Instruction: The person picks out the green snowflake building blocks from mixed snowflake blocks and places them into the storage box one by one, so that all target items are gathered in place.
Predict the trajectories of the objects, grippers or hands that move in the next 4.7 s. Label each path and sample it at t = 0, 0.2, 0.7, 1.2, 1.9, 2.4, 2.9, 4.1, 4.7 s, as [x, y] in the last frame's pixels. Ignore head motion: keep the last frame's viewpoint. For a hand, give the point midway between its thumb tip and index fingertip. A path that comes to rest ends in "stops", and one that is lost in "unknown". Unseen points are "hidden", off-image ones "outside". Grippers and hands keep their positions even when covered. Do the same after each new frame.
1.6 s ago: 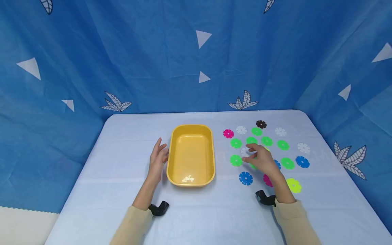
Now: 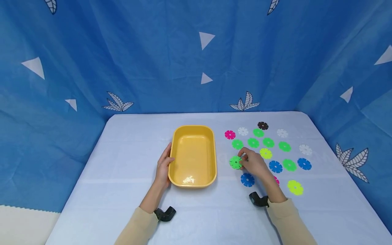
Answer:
green snowflake block: [235, 163] [235, 160] [228, 146] [209, 137] [190, 140] [187, 142] stops
right hand: [240, 161] [240, 158] [232, 145] [212, 137] [193, 139] [190, 141] [189, 142] [249, 153] [262, 162]

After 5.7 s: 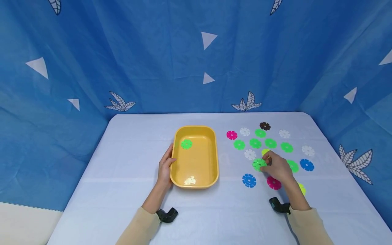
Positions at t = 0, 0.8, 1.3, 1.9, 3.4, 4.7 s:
green snowflake block: [259, 164] [242, 150] [209, 144] [191, 149] [186, 155] [186, 155]
right hand: [263, 167] [246, 149] [213, 144] [194, 149] [189, 153] [243, 141]

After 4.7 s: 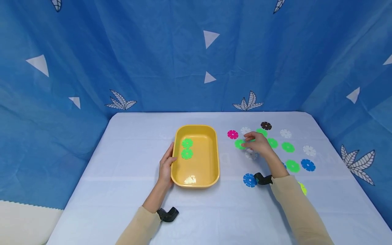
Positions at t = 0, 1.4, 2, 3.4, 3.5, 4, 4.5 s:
green snowflake block: [240, 144] [241, 144] [234, 140] [187, 165] stops
right hand: [244, 141] [245, 142] [239, 139] [190, 165] stops

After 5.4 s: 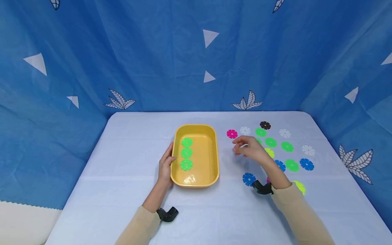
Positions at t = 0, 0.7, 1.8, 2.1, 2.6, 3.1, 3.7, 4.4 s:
green snowflake block: [258, 142] [258, 142] [256, 142] [256, 141] [246, 140] [220, 145] [190, 170] [187, 178]
right hand: [233, 146] [261, 140] [259, 142] [261, 141] [251, 140] [224, 145] [193, 169] [189, 176]

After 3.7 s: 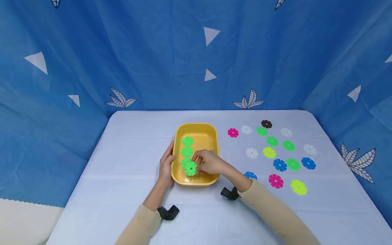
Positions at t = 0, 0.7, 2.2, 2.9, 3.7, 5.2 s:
green snowflake block: [191, 169] [187, 177] stops
right hand: [194, 168] [189, 175] [236, 159] [301, 163] [299, 168] [301, 157]

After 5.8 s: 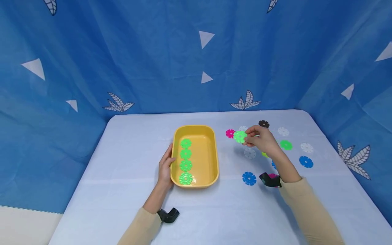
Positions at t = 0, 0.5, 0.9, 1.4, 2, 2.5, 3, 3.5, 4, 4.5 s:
green snowflake block: [241, 137] [207, 135] [201, 140] [199, 163] [200, 174] stops
right hand: [246, 137] [211, 134] [204, 138] [199, 160] [199, 171] [199, 174] [199, 172] [211, 159] [270, 139] [291, 142]

